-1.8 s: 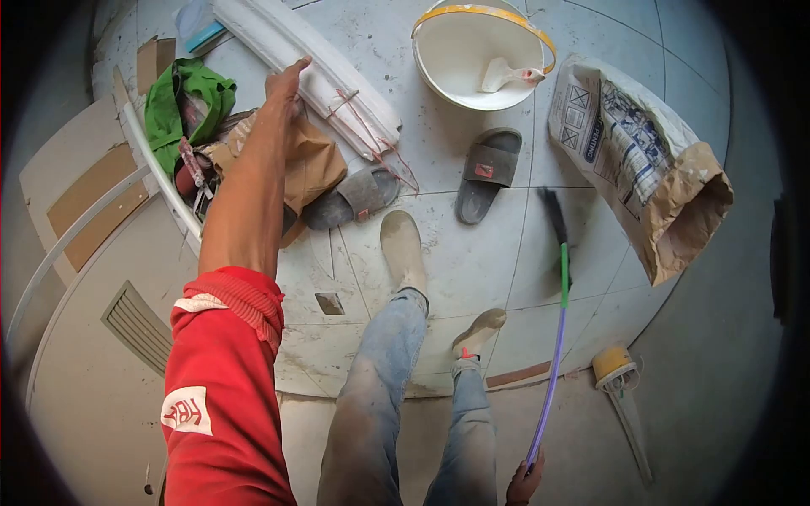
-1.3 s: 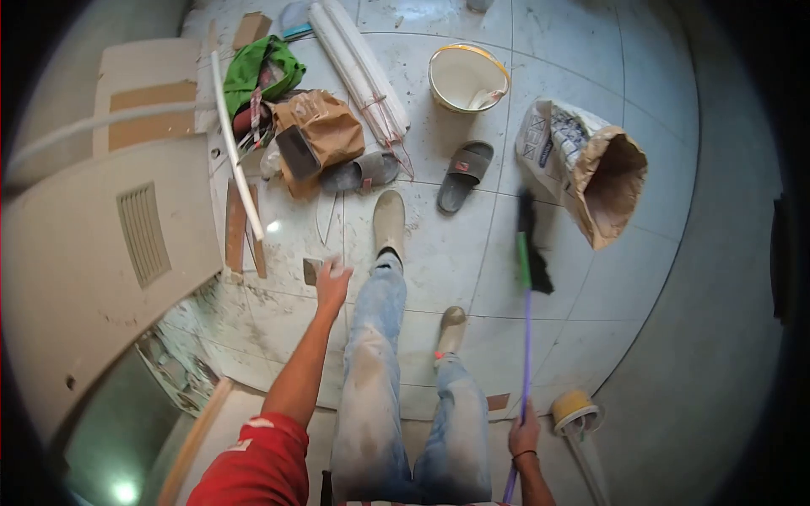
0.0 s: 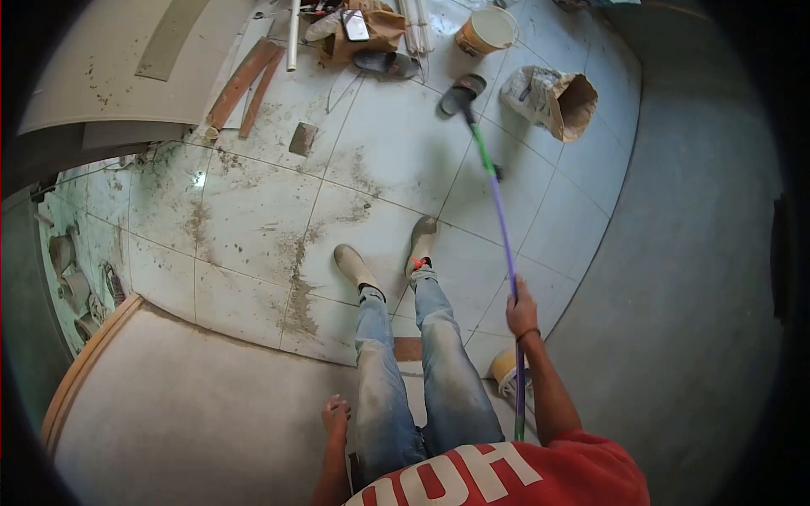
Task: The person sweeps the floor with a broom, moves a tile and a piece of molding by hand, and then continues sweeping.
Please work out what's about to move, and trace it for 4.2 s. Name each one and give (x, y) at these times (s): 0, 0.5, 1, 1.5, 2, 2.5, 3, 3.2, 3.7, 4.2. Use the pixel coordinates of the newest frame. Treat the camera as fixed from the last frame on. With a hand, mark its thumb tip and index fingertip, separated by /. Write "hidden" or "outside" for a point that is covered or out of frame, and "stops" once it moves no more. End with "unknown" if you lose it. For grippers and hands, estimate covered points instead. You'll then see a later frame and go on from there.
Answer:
broom with purple handle: (501, 221) (434, 294) (573, 318) (527, 348) (539, 319) (454, 275) (316, 311) (334, 288) (430, 252) (403, 372)
left hand: (345, 403)/(340, 395) (345, 403)/(344, 396) (345, 409)/(346, 403) (390, 409)/(388, 404) (390, 404)/(385, 397) (365, 405)/(362, 398) (365, 390)/(361, 384) (395, 390)/(390, 384) (538, 370)/(531, 368) (577, 369)/(569, 366)
right hand: (508, 297)/(515, 274) (454, 349)/(460, 326) (551, 348)/(559, 345) (536, 426)/(535, 414) (518, 374)/(528, 359) (500, 391)/(501, 365) (413, 373)/(395, 347) (490, 334)/(462, 312) (549, 234)/(524, 229) (506, 337)/(490, 325)

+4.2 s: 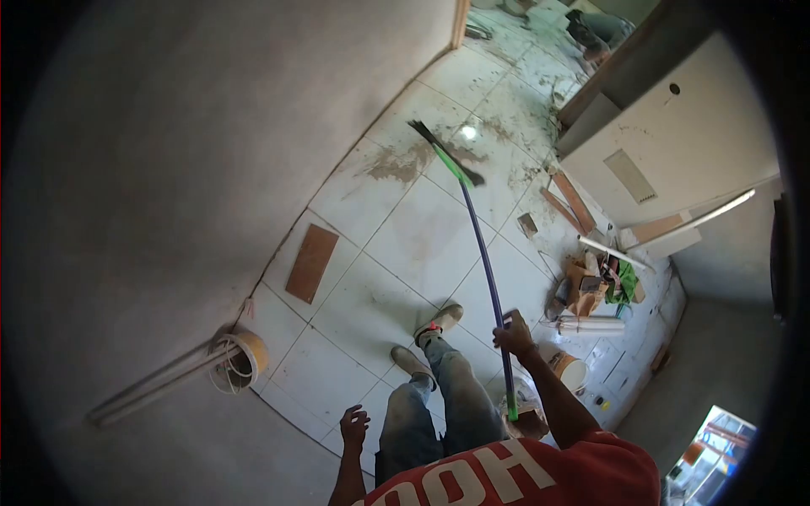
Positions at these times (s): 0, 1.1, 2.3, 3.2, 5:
broom with purple handle: (481, 243) (463, 210) (345, 373) (294, 377) (406, 151)
left hand: (364, 413)/(361, 406) (457, 394)/(451, 390) (450, 447)/(448, 444) (402, 465)/(398, 462) (426, 378)/(416, 378)
right hand: (496, 321)/(503, 310) (496, 228)/(490, 228) (418, 377)/(401, 368) (314, 370)/(320, 372) (422, 157)/(424, 159)

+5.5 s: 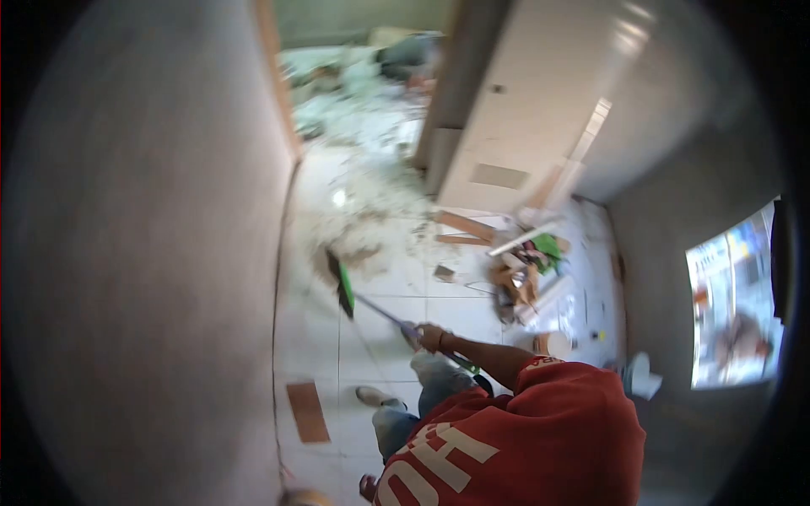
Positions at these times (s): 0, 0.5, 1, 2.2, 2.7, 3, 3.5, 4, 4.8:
broom with purple handle: (382, 312) (490, 379) (499, 404) (501, 361) (453, 336) (415, 262) (440, 208) (399, 189) (322, 274)
left hand: (363, 458)/(362, 456) (336, 363)/(332, 362) (406, 364)/(408, 360) (291, 337)/(291, 335) (269, 327)/(269, 325) (269, 349)/(266, 349) (288, 305)/(282, 305) (301, 325)/(294, 326) (353, 344)/(348, 350)
right hand: (419, 341)/(417, 339) (481, 418)/(485, 412) (481, 436)/(484, 434) (477, 396)/(478, 398) (439, 359)/(439, 364) (404, 285)/(408, 289) (437, 225)/(440, 230) (400, 215)/(402, 213) (355, 268)/(351, 269)

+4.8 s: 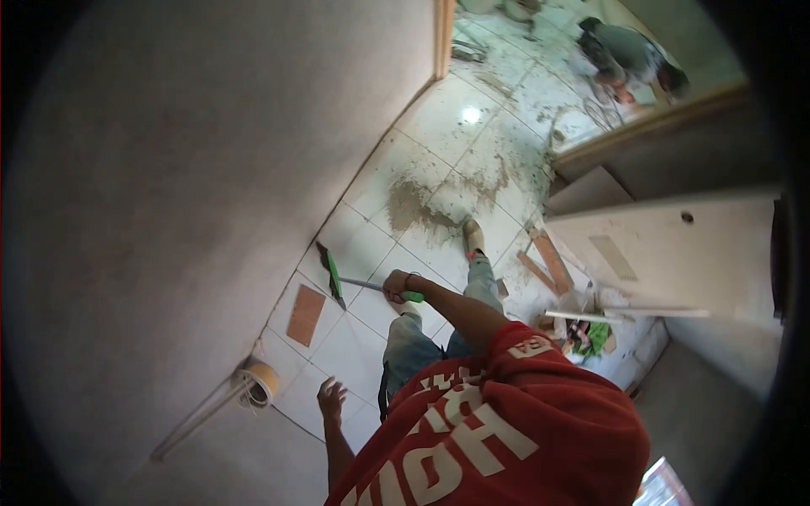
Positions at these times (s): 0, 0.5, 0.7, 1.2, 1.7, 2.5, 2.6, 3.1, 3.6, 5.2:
broom with purple handle: (361, 283) (451, 171) (434, 208) (450, 204) (500, 194) (538, 172) (536, 182) (490, 301) (507, 187) (454, 128)
left hand: (339, 384)/(335, 378) (451, 407)/(446, 403) (446, 373)/(440, 366) (453, 367)/(446, 364) (473, 357)/(465, 353) (417, 323)/(410, 313) (403, 322)/(398, 313) (320, 371)/(319, 362) (330, 309)/(329, 302) (403, 264)/(394, 265)
right hand: (396, 300)/(393, 295) (481, 205)/(477, 208) (485, 237)/(474, 234) (492, 221)/(493, 220) (545, 214)/(534, 210) (551, 220)/(551, 214) (550, 238)/(552, 225) (487, 371)/(492, 354) (505, 232)/(506, 229) (492, 138)/(488, 140)

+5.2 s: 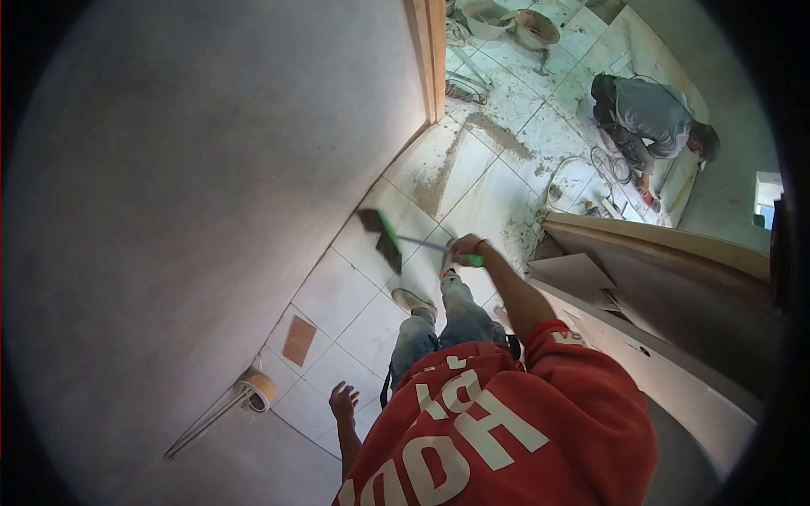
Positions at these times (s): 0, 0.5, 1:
broom with purple handle: (418, 242) (462, 230) (398, 261)
left hand: (350, 386)/(346, 380) (382, 389)/(379, 380) (349, 367)/(344, 358)
right hand: (454, 257)/(451, 254) (495, 279)/(491, 275) (425, 280)/(424, 276)

